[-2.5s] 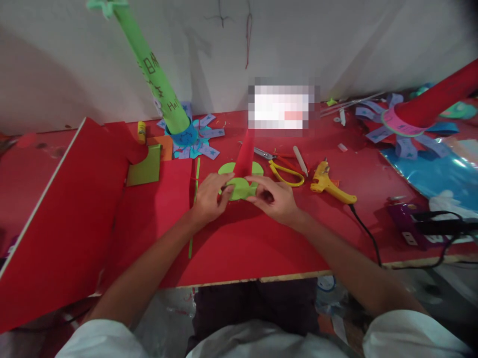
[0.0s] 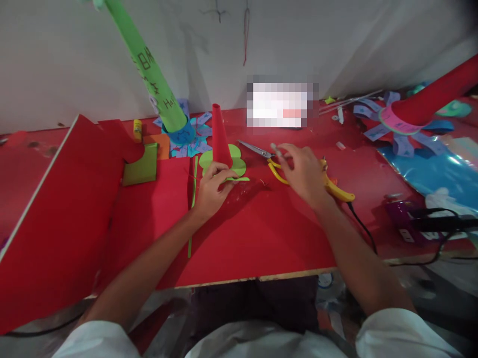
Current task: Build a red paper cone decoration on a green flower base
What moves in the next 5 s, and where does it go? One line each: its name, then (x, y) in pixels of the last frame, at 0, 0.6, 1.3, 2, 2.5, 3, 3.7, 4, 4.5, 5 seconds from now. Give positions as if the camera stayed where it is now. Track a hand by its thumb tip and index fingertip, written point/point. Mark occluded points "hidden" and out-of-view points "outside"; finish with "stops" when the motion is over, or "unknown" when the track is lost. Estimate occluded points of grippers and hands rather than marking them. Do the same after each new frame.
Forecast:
green paper circle: (238, 179) (239, 176) (235, 173) (260, 124) (256, 112) (258, 111) (257, 108) stops
scissors with yellow and red handles: (272, 160) (271, 159) (276, 150) (310, 159) (317, 157) (292, 166) (285, 166) stops
translucent hot glue stick: (279, 153) (256, 170) stops
left hand: (236, 178)/(237, 178) (237, 179)/(237, 178) (235, 176)/(234, 174) (266, 130)/(262, 125) (255, 116)/(262, 112) (274, 110)/(257, 104) (264, 111)/(256, 109) stops
right hand: (279, 156)/(277, 148) (281, 166)/(284, 160) (279, 156)/(282, 153) (271, 174)/(273, 182) (275, 172)/(272, 183) (267, 188)/(257, 190) (264, 189)/(259, 193) stops

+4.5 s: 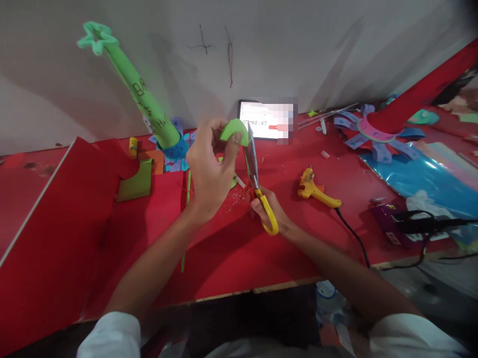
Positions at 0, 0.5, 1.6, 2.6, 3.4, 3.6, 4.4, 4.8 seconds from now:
green paper circle: (235, 131) (236, 133) (238, 134) (233, 129) (244, 138) (242, 138) (235, 134) (239, 132)
left hand: (241, 134)/(235, 130) (242, 136)/(235, 132) (246, 136)/(236, 137) (242, 129)/(231, 150) (255, 139)/(241, 150) (251, 136)/(239, 152) (247, 127)/(229, 148) (247, 132)/(229, 153)
right hand: (251, 202)/(251, 204) (252, 202)/(251, 204) (251, 201)/(253, 203) (247, 202)/(259, 204) (255, 198)/(251, 198) (254, 197)/(256, 200) (250, 202)/(261, 203) (255, 199)/(252, 201)

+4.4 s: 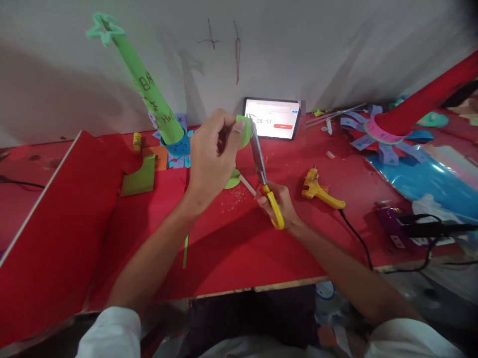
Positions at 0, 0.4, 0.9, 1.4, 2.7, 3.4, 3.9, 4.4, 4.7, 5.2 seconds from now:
green paper circle: (243, 129) (246, 128) (254, 140) (252, 136) (235, 129) (246, 132) stops
left hand: (256, 122)/(236, 144) (255, 129)/(235, 149) (255, 142)/(238, 157) (257, 134)/(243, 150) (248, 115)/(228, 133) (245, 131)/(243, 137) (253, 127)/(236, 142) (249, 129)/(238, 145) (252, 125)/(237, 141) (252, 131)/(244, 131)
right hand: (254, 199)/(265, 201) (259, 197)/(256, 199) (260, 195)/(257, 198) (261, 196)/(262, 200) (256, 198)/(263, 202) (262, 196)/(256, 199) (260, 198)/(259, 202) (256, 199)/(263, 201) (259, 196)/(258, 199) (259, 199)/(254, 199)

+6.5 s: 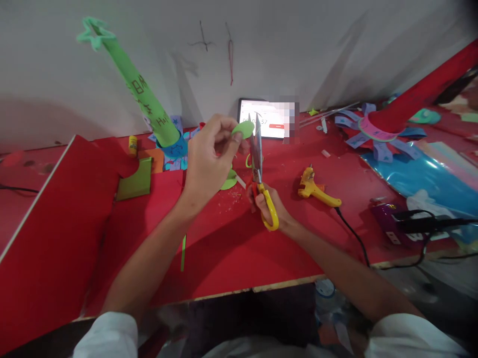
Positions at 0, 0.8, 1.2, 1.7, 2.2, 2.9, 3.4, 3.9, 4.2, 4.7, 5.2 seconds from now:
green paper circle: (243, 130) (250, 137) (246, 135) (236, 132) (229, 130) (229, 131) (227, 126) (239, 132) (245, 140) (240, 135) (240, 132)
left hand: (248, 132)/(242, 134) (252, 141)/(246, 152) (250, 134)/(242, 146) (242, 125)/(234, 138) (238, 121)/(229, 130) (235, 123)/(230, 133) (232, 131)/(228, 127) (246, 138)/(251, 134) (249, 142)/(250, 133) (245, 135)/(235, 144) (249, 131)/(236, 149)
right hand: (256, 196)/(250, 199) (259, 194)/(254, 198) (258, 195)/(256, 199) (254, 198)/(257, 201) (246, 201)/(258, 203) (255, 196)/(257, 202) (256, 195)/(257, 202) (257, 193)/(257, 200) (259, 191)/(257, 198) (260, 191)/(255, 197) (256, 197)/(250, 200)

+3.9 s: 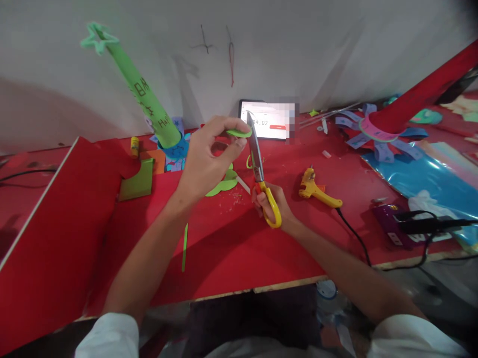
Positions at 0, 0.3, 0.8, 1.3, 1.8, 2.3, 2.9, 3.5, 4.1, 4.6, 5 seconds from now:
green paper circle: (239, 133) (245, 141) (240, 136) (240, 133) (245, 137) (242, 136) (237, 133) (238, 133) (249, 143) (247, 142) (243, 138)
left hand: (246, 139)/(251, 135) (249, 144)/(251, 135) (245, 136)/(235, 145) (249, 133)/(237, 150) (257, 138)/(243, 157) (252, 134)/(239, 155) (247, 131)/(238, 151) (244, 133)/(236, 151) (250, 143)/(239, 160) (248, 143)/(238, 160) (249, 138)/(236, 157)

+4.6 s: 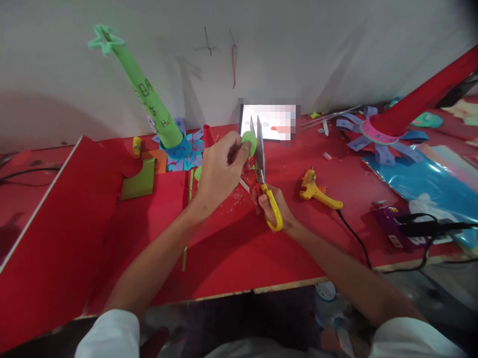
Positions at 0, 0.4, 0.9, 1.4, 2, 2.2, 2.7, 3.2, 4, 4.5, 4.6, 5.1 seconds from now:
green paper circle: (249, 142) (246, 139) (246, 138) (246, 136) (240, 197) (242, 197) (242, 195) (247, 189) (245, 195) stops
scissors with yellow and red handles: (263, 182) (262, 182) (264, 177) (261, 173) (249, 183) stops
left hand: (250, 144)/(240, 160) (251, 139)/(238, 158) (251, 136)/(244, 148) (249, 135)/(246, 145) (241, 196)/(240, 200) (243, 196)/(240, 202) (239, 192)/(237, 201) (244, 199)/(248, 187) (249, 202)/(247, 194) stops
right hand: (258, 196)/(256, 201) (258, 196)/(258, 201) (253, 185)/(262, 192) (263, 181)/(268, 177) (257, 189)/(255, 191) (248, 192)/(242, 198) (242, 197)/(246, 203) (243, 195)/(250, 199) stops

